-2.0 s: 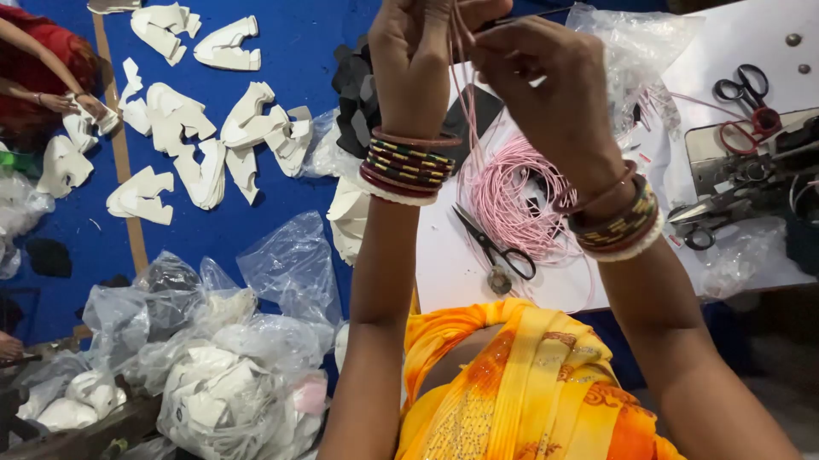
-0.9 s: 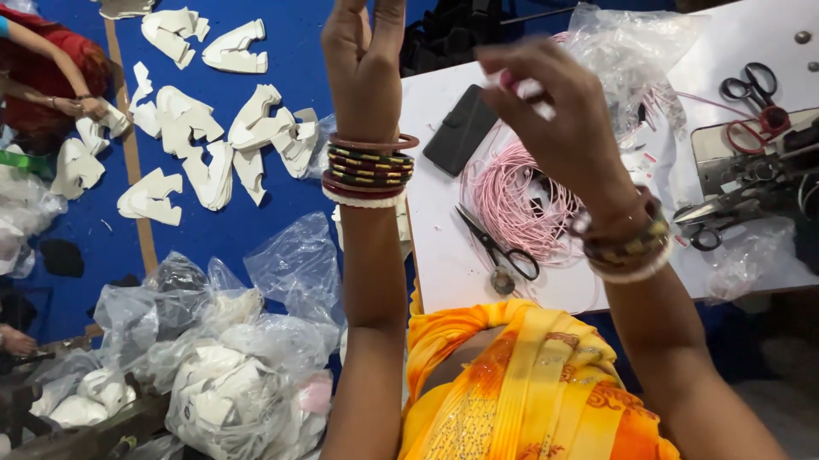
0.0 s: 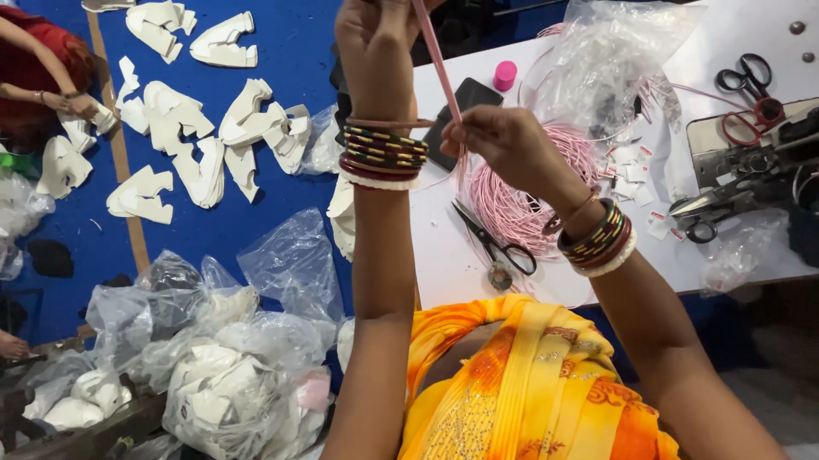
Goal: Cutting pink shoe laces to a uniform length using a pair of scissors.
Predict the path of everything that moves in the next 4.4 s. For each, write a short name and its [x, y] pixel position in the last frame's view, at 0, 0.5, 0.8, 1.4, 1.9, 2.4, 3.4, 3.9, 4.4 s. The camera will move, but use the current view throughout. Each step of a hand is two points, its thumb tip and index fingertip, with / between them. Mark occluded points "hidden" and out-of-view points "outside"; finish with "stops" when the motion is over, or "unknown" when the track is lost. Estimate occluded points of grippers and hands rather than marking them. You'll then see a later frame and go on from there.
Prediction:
bunch of pink lace strands: [440, 70] [394, 91] [360, 109] [403, 190] [413, 207] [467, 214] [475, 198] [460, 192] [443, 175]
left hand: outside outside [218, 10]/outside [302, 152]/[312, 145] [314, 191]/[318, 184] [460, 205]/[446, 172] [478, 205]/[476, 195] [467, 189]/[463, 184] [440, 180]/[440, 175]
right hand: [455, 131]/[447, 133] [467, 185]/[459, 188] [474, 202]/[467, 208] [484, 213]/[485, 221] [496, 225]/[498, 235] [497, 217]/[499, 226] [496, 194]/[491, 193] [492, 231]/[494, 219] [494, 265]/[493, 235]

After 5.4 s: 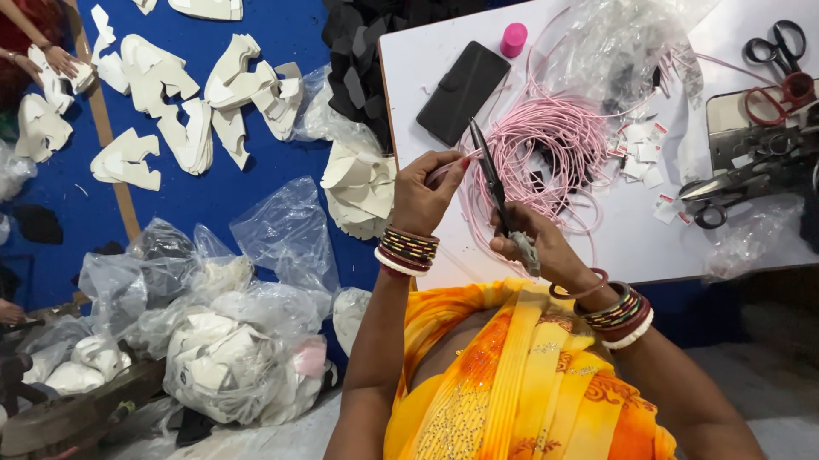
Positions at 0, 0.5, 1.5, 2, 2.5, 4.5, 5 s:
black scissors with a wrapped handle: [499, 194] [501, 197] [519, 211] [534, 221] stops
bunch of pink lace strands: [458, 161] [459, 163] [461, 163] [484, 168] hidden hidden hidden
bunch of pink lace strands: hidden hidden hidden hidden [447, 226] [431, 229] [430, 238]
left hand: [463, 165]/[460, 157] [467, 165]/[465, 159] [468, 168]/[469, 157] [468, 171]/[471, 163] [423, 151]/[431, 145] [389, 162]/[398, 159] [394, 168]/[403, 166]
right hand: [493, 243]/[492, 225] [494, 244]/[496, 224] [532, 240]/[535, 212] [512, 169]/[510, 163] outside unknown

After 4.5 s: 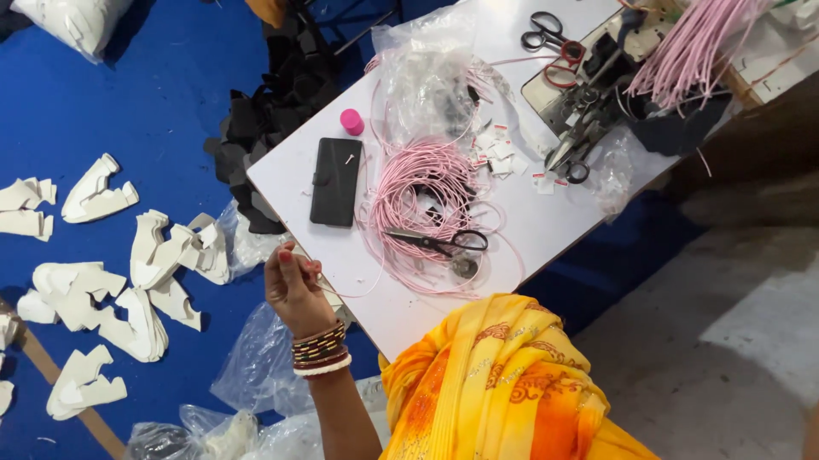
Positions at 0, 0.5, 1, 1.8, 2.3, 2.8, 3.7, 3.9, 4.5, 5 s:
bunch of pink lace strands: [352, 294] [356, 301] [362, 304] [359, 301] [329, 301] [336, 302] [358, 289] [361, 290] [352, 255] [350, 246]
coil of pink lace cord: [426, 202] [426, 202] [426, 202] [415, 192] [425, 205] [422, 204] [431, 185] [431, 184] [432, 171] [432, 171]
left hand: [284, 257]/[293, 249] [293, 258]/[302, 251] [309, 254]/[318, 249] [301, 270]/[309, 261] [243, 301]/[254, 292] [262, 287]/[271, 278] [305, 263]/[314, 255] [308, 264]/[317, 255] [313, 226]/[326, 221] [272, 203]/[280, 197]

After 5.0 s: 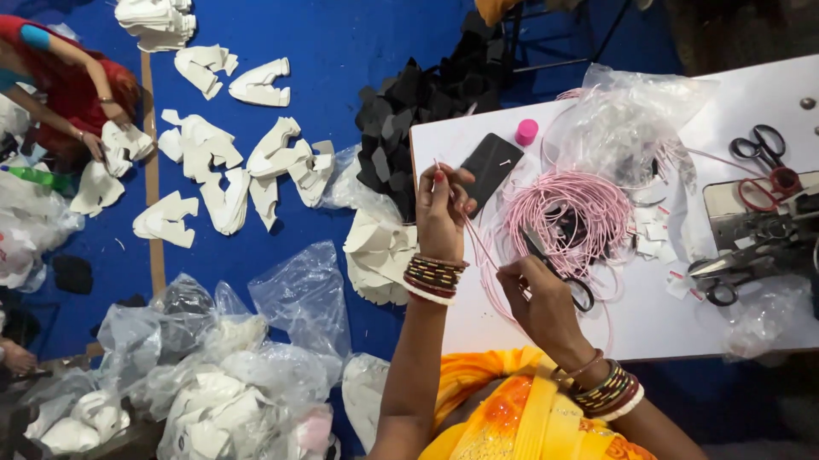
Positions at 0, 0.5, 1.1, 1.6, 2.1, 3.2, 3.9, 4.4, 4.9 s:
bunch of pink lace strands: [481, 245] [486, 265] [529, 278] [545, 267] [506, 294] [520, 295] [524, 308] [502, 302] [491, 287]
left hand: [437, 175]/[446, 173] [482, 212]/[490, 211] [524, 285]/[531, 279] [525, 267]/[533, 268] [489, 264]/[494, 271] [502, 265]/[506, 275] [509, 266]/[512, 273] [484, 274]/[489, 280] [447, 238]/[457, 244]
right hand: [503, 279]/[508, 274] [522, 276]/[512, 260] [550, 221]/[538, 218] [566, 237]/[564, 221] outside outside outside unknown

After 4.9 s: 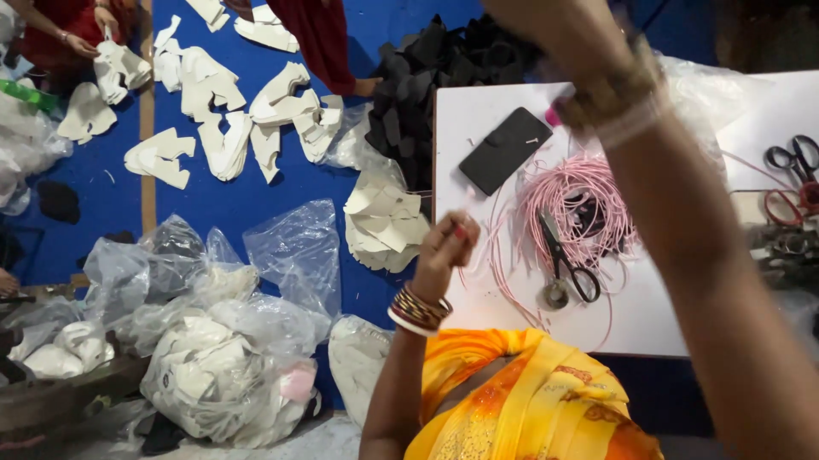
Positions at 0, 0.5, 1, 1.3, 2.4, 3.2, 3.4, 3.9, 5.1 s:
black scissors with a wrapped handle: [562, 261] [562, 261] [562, 261] [562, 261] [553, 245] [576, 277] [556, 262] [552, 255] [570, 238]
bunch of pink lace strands: [502, 284] [509, 265] [505, 273] [498, 240] [506, 260] [506, 261] [505, 261] [505, 262] [502, 248]
left hand: [464, 226]/[472, 234] [505, 222]/[512, 231] [507, 223]/[513, 235] [498, 201]/[510, 196] [513, 204]/[517, 197] [509, 206]/[511, 195] [514, 212]/[516, 203] [510, 218]/[517, 208] [486, 163]/[497, 159]
right hand: [498, 21]/[494, 44] [538, 201]/[527, 192] [535, 195]/[531, 179] [537, 200]/[535, 188] [550, 254]/[557, 242] [554, 312]/[577, 274] [539, 300]/[566, 256] [535, 287]/[564, 247] [572, 273]/[585, 245]

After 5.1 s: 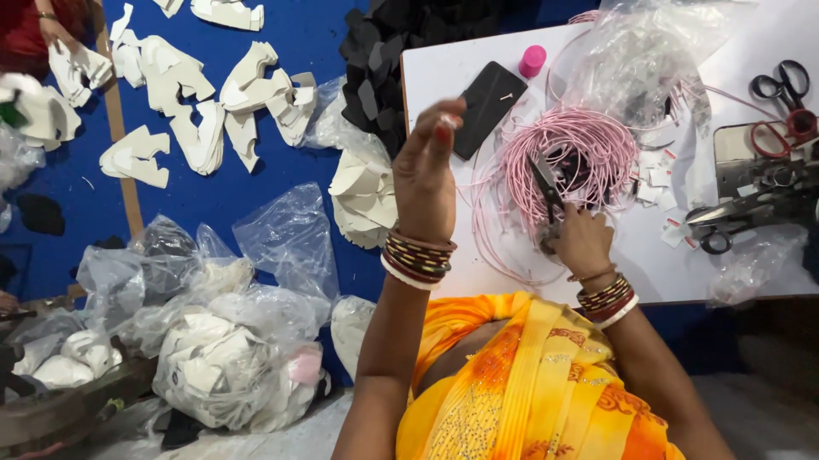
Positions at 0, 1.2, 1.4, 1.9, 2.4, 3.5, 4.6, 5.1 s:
black scissors with a wrapped handle: [553, 201] [532, 215] stops
bunch of pink lace strands: [476, 220] [472, 190] [475, 192] [441, 151] [417, 100] [382, 106] [344, 127] [319, 142]
left hand: [449, 131]/[461, 125] [460, 127]/[468, 103] [458, 124]/[464, 103] [401, 72]/[413, 53] [359, 13]/outside outside [192, 19]/[199, 16] [163, 45]/[162, 35]
right hand: [559, 236]/[569, 205] [464, 139]/[447, 136] [463, 140]/[445, 141] [437, 144]/[422, 148] [434, 136]/[421, 138] [442, 181]/[436, 192] [447, 215]/[438, 223] [447, 231]/[443, 238]

